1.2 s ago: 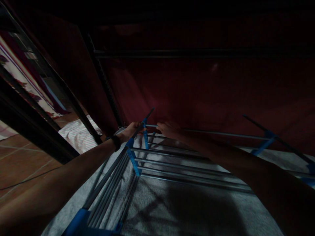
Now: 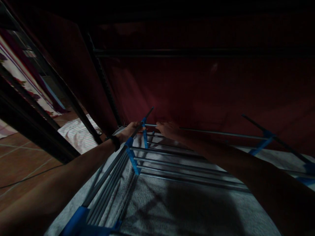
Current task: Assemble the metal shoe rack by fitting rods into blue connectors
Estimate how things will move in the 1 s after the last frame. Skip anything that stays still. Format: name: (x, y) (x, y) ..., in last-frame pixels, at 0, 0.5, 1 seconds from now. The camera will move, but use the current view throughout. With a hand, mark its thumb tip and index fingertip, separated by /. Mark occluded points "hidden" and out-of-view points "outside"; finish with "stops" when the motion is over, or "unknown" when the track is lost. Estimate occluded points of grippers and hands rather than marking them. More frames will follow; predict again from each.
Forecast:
right hand: (156, 128)/(158, 129) (146, 129)/(146, 127) (145, 126)/(146, 129)

